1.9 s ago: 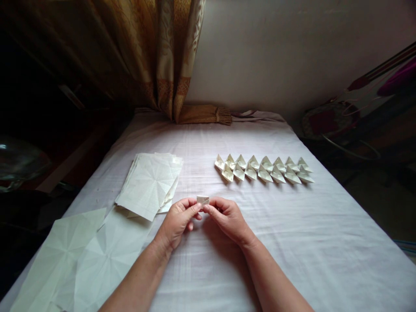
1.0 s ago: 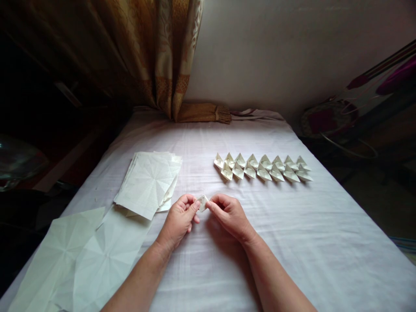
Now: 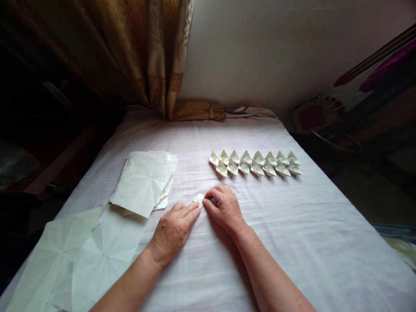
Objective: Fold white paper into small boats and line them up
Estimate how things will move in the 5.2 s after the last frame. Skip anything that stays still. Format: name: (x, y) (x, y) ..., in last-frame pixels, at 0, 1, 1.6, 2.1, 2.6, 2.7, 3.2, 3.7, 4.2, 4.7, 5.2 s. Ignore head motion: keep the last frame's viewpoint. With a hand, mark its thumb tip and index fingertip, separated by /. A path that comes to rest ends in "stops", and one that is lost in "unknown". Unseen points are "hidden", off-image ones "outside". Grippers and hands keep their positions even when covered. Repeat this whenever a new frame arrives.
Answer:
small folded white paper boat: (199, 200) (199, 201) (197, 200) (198, 200) (206, 213) stops
left hand: (195, 218)/(202, 209) (194, 217)/(202, 211) (193, 217)/(204, 209) (192, 218)/(201, 209) (197, 232)/(207, 223) (197, 232)/(206, 220) (204, 233)/(208, 215) (202, 240)/(209, 219) (206, 231)/(205, 211) (203, 237)/(209, 219) (201, 237)/(207, 223)
right hand: (205, 199)/(205, 201) (211, 199)/(209, 202) (206, 206)/(200, 197) (206, 213)/(201, 198) (213, 217)/(208, 205) (214, 217)/(208, 206) (215, 229)/(207, 215) (216, 232)/(208, 219) (215, 232)/(207, 220) (214, 236)/(205, 220) (216, 230)/(208, 224)

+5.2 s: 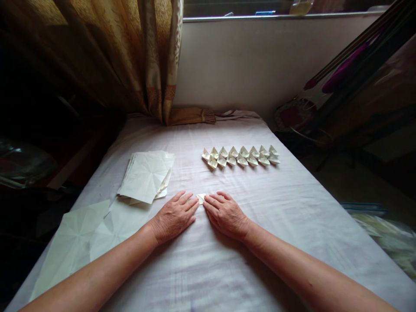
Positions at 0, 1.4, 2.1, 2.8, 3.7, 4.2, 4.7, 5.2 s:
left hand: (196, 217)/(201, 206) (198, 207)/(196, 187) (197, 207)/(195, 187) (197, 207)/(195, 187) (194, 203)/(195, 193) (198, 206)/(197, 205) (195, 194)/(194, 192) (196, 194)/(194, 197)
right hand: (208, 209)/(201, 206) (204, 210)/(199, 200) (203, 206)/(199, 199) (205, 214)/(200, 206) (204, 214)/(201, 212) (212, 213)/(206, 204) (201, 198)/(200, 201) (203, 194)/(203, 202)

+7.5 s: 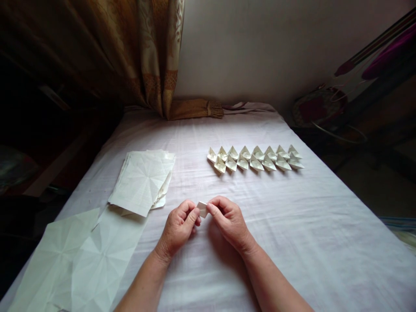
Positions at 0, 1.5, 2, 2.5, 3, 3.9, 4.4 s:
right hand: (209, 205)/(209, 214) (208, 207)/(206, 217) (206, 210)/(210, 219) (205, 210)/(205, 218) (203, 212)/(206, 219) (203, 218)/(211, 229) (207, 213)/(208, 224)

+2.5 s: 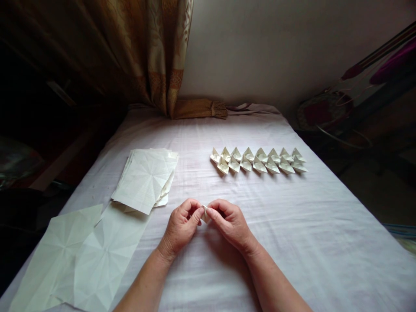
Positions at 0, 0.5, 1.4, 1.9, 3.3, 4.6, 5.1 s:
left hand: (204, 209)/(200, 215) (203, 208)/(202, 213) (204, 208)/(201, 210) (206, 210)/(204, 217) (205, 213)/(204, 219) (207, 221)/(202, 230) (208, 222)/(203, 231)
right hand: (208, 210)/(207, 217) (206, 211)/(208, 218) (206, 217)/(214, 229) (210, 212)/(210, 223) (216, 216)/(212, 222) (215, 212)/(213, 217) (215, 214)/(213, 219)

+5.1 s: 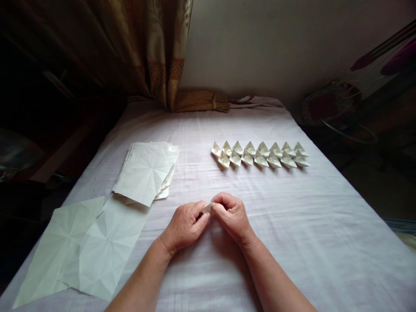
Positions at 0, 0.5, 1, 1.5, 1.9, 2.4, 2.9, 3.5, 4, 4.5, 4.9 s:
small folded white paper boat: (207, 208) (207, 208) (206, 206) (205, 206) (206, 206) (206, 206) (208, 205) (208, 206) (212, 196) (209, 200) (210, 198)
left hand: (208, 215)/(203, 223) (208, 214)/(200, 222) (204, 202)/(205, 207) (205, 206)/(204, 207) (204, 206)/(203, 207) (203, 205)/(203, 206) (199, 199)/(197, 201) (204, 201)/(201, 204) (197, 198)/(195, 199) (205, 208)/(211, 199) (204, 204)/(208, 204)
right hand: (216, 206)/(213, 211) (214, 199)/(214, 207) (207, 204)/(209, 211) (209, 204)/(207, 211) (208, 204)/(208, 212) (208, 203)/(207, 210) (214, 199)/(213, 205) (213, 197)/(212, 202) (222, 190)/(220, 194) (216, 196)/(213, 199) (220, 194)/(216, 196)

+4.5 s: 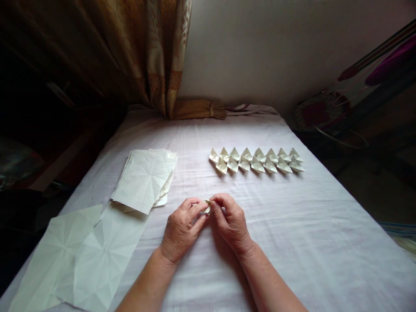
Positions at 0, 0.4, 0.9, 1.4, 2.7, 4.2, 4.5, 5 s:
small folded white paper boat: (207, 206) (208, 204) (205, 203) (200, 206) (203, 207) (199, 207) stops
left hand: (203, 214)/(209, 206) (202, 210)/(207, 211) (198, 206)/(194, 206) (201, 208)/(196, 196) (199, 208)/(197, 209) (190, 200)/(188, 186) (196, 203)/(194, 189) (196, 203)/(196, 197)
right hand: (214, 202)/(211, 205) (218, 200)/(214, 202) (215, 199)/(213, 202) (209, 206)/(209, 208) (205, 209)/(204, 211) (202, 215)/(200, 204) (201, 214)/(201, 205) (206, 207)/(203, 208)

